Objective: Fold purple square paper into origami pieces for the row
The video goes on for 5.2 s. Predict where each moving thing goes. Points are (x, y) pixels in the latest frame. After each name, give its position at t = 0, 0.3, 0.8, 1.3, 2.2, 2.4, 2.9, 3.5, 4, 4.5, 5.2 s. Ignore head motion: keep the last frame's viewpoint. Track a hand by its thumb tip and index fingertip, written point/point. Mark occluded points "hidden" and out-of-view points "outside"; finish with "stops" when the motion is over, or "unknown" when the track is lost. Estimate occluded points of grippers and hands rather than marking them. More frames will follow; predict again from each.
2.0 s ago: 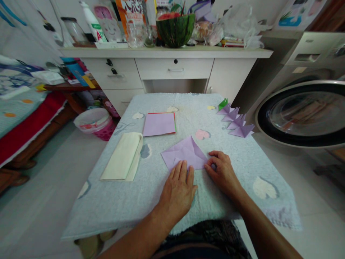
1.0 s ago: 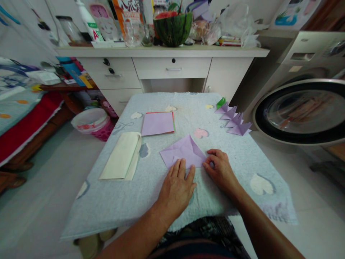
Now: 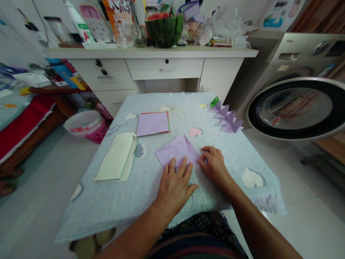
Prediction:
right hand: (199, 160)/(201, 162) (199, 160)/(201, 162) (205, 159)/(203, 162) (203, 160)/(203, 162) (201, 162)/(202, 160) (203, 162)/(202, 162) (203, 160)/(202, 162) (198, 162)/(202, 162) (203, 159)/(204, 161) (202, 162)/(205, 156) (205, 161)/(203, 162)

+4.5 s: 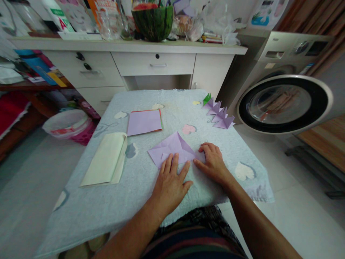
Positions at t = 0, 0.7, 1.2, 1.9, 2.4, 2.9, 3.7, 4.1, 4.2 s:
right hand: (196, 159)/(199, 153) (199, 157)/(197, 158) (198, 156)/(197, 158) (193, 159)/(197, 158) (194, 158)/(197, 158) (193, 158)/(193, 158) stops

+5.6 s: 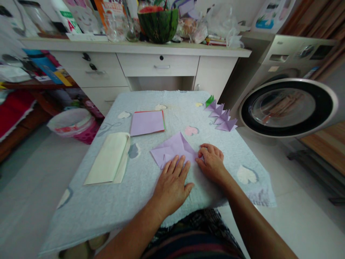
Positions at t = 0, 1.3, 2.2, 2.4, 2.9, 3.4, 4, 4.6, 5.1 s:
right hand: (197, 158)/(199, 157) (198, 167)/(189, 165) (183, 177)/(177, 161) (182, 181)/(175, 163) (180, 183)/(174, 166) (192, 179)/(189, 163) (195, 170)/(192, 164) (177, 170)/(171, 164) (176, 171)/(170, 163)

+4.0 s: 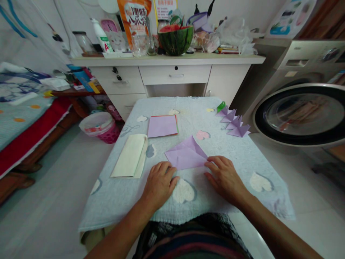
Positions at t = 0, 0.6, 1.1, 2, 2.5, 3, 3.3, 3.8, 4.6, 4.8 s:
left hand: (177, 177)/(177, 171) (179, 168)/(178, 158) (177, 167)/(181, 161) (179, 170)/(178, 163) (178, 168)/(175, 170) (177, 166)/(175, 169) (177, 165)/(175, 168) (177, 165)/(177, 162) (177, 166)/(182, 160) (177, 166)/(182, 159)
right hand: (206, 173)/(203, 167) (189, 172)/(183, 166) (188, 173)/(183, 165) (194, 170)/(188, 168) (193, 165)/(193, 162) (194, 162)/(195, 161) (194, 162)/(195, 162) (194, 161)/(195, 162) (194, 162)/(193, 158) (189, 167)/(185, 168)

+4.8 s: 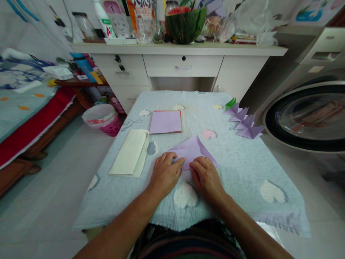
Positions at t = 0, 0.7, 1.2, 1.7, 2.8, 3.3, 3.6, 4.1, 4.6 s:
folded purple origami paper: (191, 153) (191, 151) (191, 154) (193, 154) (192, 153) (198, 141) (198, 144) (199, 141) (198, 145)
left hand: (179, 166)/(185, 159) (176, 169)/(184, 158) (175, 168)/(183, 158) (174, 168)/(183, 159) (182, 175)/(190, 167) (188, 155)/(192, 145) (178, 160)/(188, 161) (182, 150)/(183, 147) (188, 151)/(178, 135)
right hand: (192, 169)/(188, 169) (185, 167)/(189, 162) (201, 165)/(204, 153) (216, 162)/(220, 150) (204, 148)/(202, 144) (211, 139)/(212, 138) (212, 139)/(213, 134) (216, 137)/(218, 137) (216, 139)/(217, 136)

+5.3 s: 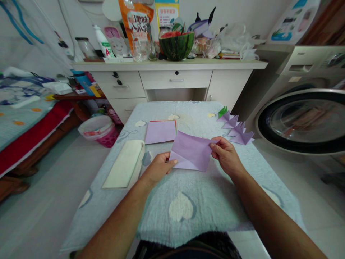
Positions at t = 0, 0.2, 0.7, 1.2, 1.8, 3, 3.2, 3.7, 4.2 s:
folded purple origami paper: (191, 152) (192, 152) (191, 157) (191, 161) (188, 159) (186, 160) (186, 160) (190, 161) (191, 165)
left hand: (180, 161)/(180, 158) (175, 155)/(178, 152) (170, 163)/(179, 158) (172, 170)/(184, 165) (179, 165)/(181, 162) (182, 162)/(175, 157) (181, 163)/(176, 157) (184, 164)/(182, 164) (185, 161)/(183, 167)
right hand: (211, 144)/(212, 143) (211, 144)/(211, 143) (206, 156)/(202, 151) (207, 168)/(198, 158) (198, 162)/(200, 166) (196, 157)/(195, 154) (196, 157)/(195, 152) (195, 158)/(196, 156) (195, 159)/(197, 161)

